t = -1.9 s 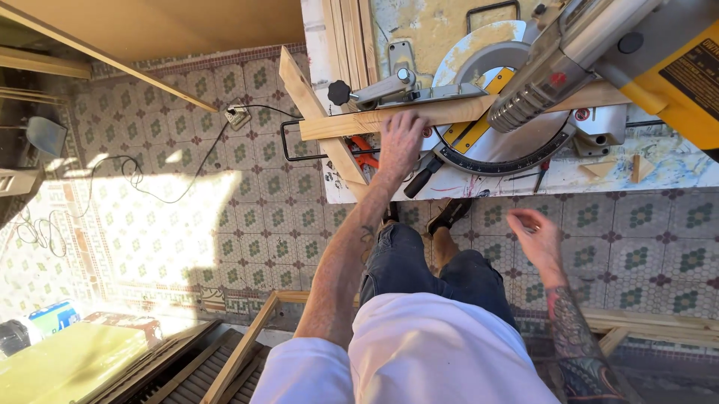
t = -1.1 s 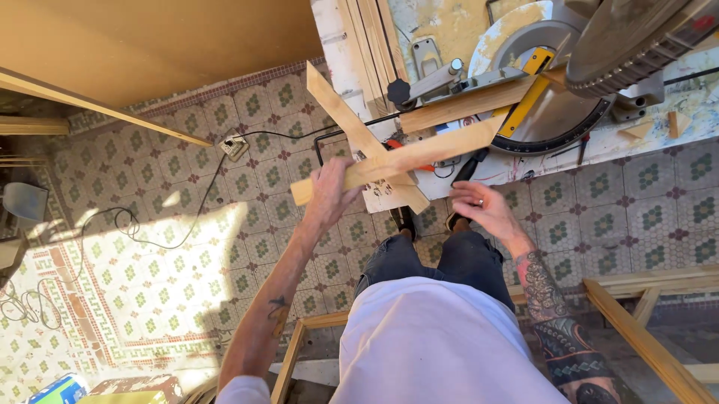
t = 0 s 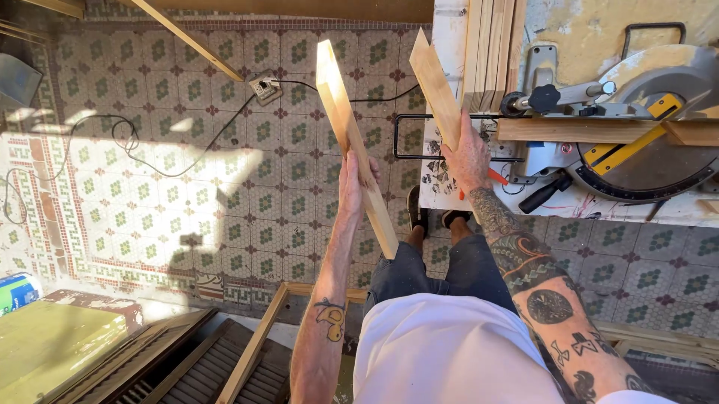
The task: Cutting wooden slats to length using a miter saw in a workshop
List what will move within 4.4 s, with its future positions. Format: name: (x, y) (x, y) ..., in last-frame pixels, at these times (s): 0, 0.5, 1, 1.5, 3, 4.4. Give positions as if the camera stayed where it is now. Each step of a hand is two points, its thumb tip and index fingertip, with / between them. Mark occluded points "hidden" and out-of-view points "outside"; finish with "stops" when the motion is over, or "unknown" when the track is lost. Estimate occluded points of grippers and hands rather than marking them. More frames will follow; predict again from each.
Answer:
long pale mitered wooden slat: (356, 151) (464, 164) (493, 170) (506, 177) (526, 219) (525, 219)
short pale mitered wooden slat: (445, 107) (482, 146) (511, 158) (520, 160) (541, 194) (532, 188)
reddish knotted wooden slat: (343, 137) (444, 150) (471, 152) (481, 157) (508, 218) (508, 213)
left hand: (350, 154)/(368, 153) (444, 144)/(453, 129) (485, 157)/(481, 137) (501, 165)/(490, 144) (562, 161)/(534, 130) (550, 135)/(532, 114)
right hand: (444, 149)/(465, 111) (467, 207)/(485, 164) (491, 222)/(511, 171) (501, 225)/(524, 180) (520, 245)/(536, 209) (505, 237)/(556, 181)

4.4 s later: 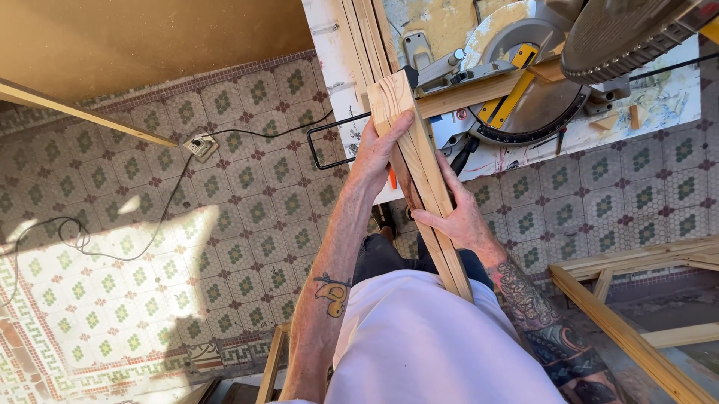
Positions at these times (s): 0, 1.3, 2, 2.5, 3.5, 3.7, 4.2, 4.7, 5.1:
long pale mitered wooden slat: (425, 191) (405, 188) (431, 191) (430, 179) (439, 180) (438, 182) (440, 184) (434, 191) (431, 189)
short pale mitered wooden slat: (428, 163) (398, 156) (430, 160) (432, 141) (445, 151) (444, 153) (441, 149) (438, 155) (431, 155)
reddish knotted wooden slat: (409, 191) (380, 185) (356, 142) stops
left hand: (413, 114)/(402, 100) (371, 171)/(387, 163) (357, 133)/(337, 136) (407, 120)/(377, 81) (425, 115)/(391, 76) (425, 115)/(391, 77) (457, 128)/(398, 83) (438, 121)/(390, 91) (433, 121)/(396, 94)
right hand: (413, 212)/(437, 150) (389, 190)/(406, 135) (423, 216)/(441, 153) (424, 207)/(443, 147) (448, 190)/(456, 146) (447, 192)/(456, 147) (448, 191)/(458, 147) (468, 210)/(438, 206) (466, 217)/(440, 219)

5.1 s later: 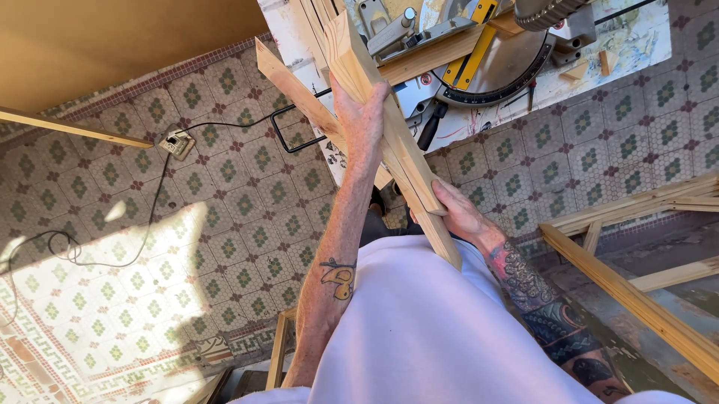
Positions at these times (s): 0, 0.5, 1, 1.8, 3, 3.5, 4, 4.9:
long pale mitered wooden slat: (395, 157) (390, 153) (388, 149) (390, 151) (376, 161) (375, 157) (381, 153) (374, 133)
short pale mitered wooden slat: (391, 121) (386, 119) (385, 114) (390, 115) (357, 112) (358, 114) (379, 113) (335, 78)
left hand: (385, 84)/(347, 61) (377, 84)/(330, 61) (381, 89)/(319, 62) (383, 88)/(324, 47) (340, 70)/(326, 54) (345, 69)/(325, 46) (377, 88)/(324, 43) (353, 74)/(358, 79)
right hand: (434, 182)/(411, 187) (416, 205)/(418, 183) (414, 209)/(417, 182) (421, 206)/(426, 178) (417, 188)/(412, 164) (423, 194)/(418, 167) (444, 209)/(427, 180) (401, 151)/(402, 122)

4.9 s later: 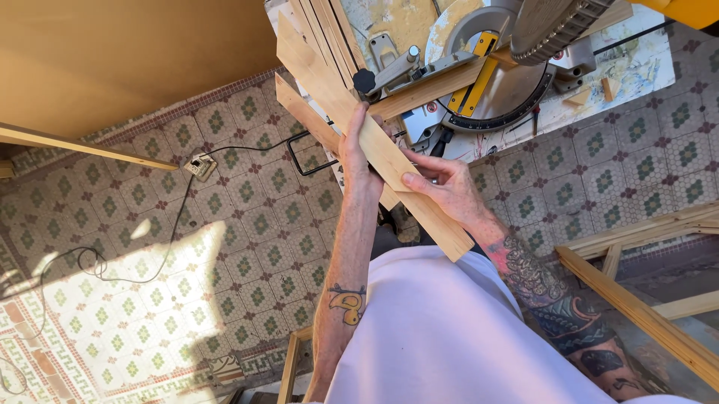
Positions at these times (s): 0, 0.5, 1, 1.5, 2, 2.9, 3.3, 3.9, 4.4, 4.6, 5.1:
long pale mitered wooden slat: (380, 159) (341, 124) (346, 120) (372, 143) (385, 136) (336, 138) (330, 126) (338, 114) (349, 109) (362, 115) (368, 117)
short pale mitered wooden slat: (344, 110) (331, 87) (335, 86) (337, 97) (351, 89) (303, 114) (309, 103) (318, 89) (318, 82) (342, 93) (350, 103)
red and black pen: (535, 119) (535, 119) (535, 119) (535, 119) (535, 119) (560, 123) (444, 155) (450, 151) (553, 123) (503, 132) hidden
left hand: (360, 107)/(365, 111) (309, 113)/(364, 107) (320, 111)/(368, 104) (346, 95)/(369, 93) (387, 104)/(376, 98) (341, 113)/(325, 108) (354, 102)/(338, 108) (364, 93)/(348, 103) (374, 93)/(356, 101) (411, 116)/(387, 128) (414, 114)/(396, 126)
right hand: (405, 176)/(406, 149) (403, 188)/(402, 155) (409, 189)/(407, 154) (413, 172)/(411, 139) (430, 154)/(422, 130) (538, 132)/(549, 125) (424, 165)/(438, 155) (430, 155)/(443, 147) (533, 125)/(544, 124) (494, 144)/(488, 144) (423, 162)/(425, 119)

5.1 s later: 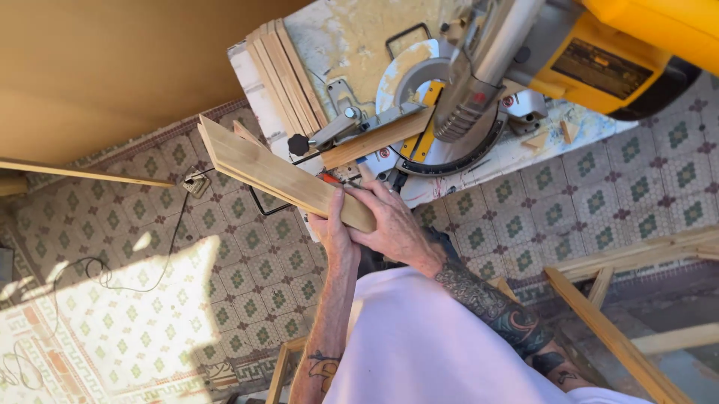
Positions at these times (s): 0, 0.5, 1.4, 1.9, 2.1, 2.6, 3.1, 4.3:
long pale mitered wooden slat: (290, 189) (240, 290) (204, 254) (203, 257) (209, 253) (229, 227) (260, 216) (229, 266)
short pale mitered wooden slat: (275, 174) (245, 19) (282, 75) stops
reddish knotted wooden slat: (249, 137) (249, 137) (249, 137) (249, 137) (222, 197) (168, 232) (176, 240) (159, 312)
red and black pen: hidden hidden (350, 215) (347, 204) hidden hidden hidden (313, 226)
left hand: (335, 184)/(324, 191) (219, 272)/(211, 270) (213, 236)/(209, 239) (173, 262)/(202, 235) (177, 258)/(204, 236) (208, 221)/(236, 209) (242, 209)/(261, 198) (152, 261)/(201, 226)
right hand: (342, 231)/(345, 189) (276, 63)/(282, 32) (349, 219)/(343, 221) (348, 217)/(341, 209) (297, 220)/(299, 184) (273, 238)/(272, 197) (293, 250)/(290, 208) (304, 271)/(297, 245)

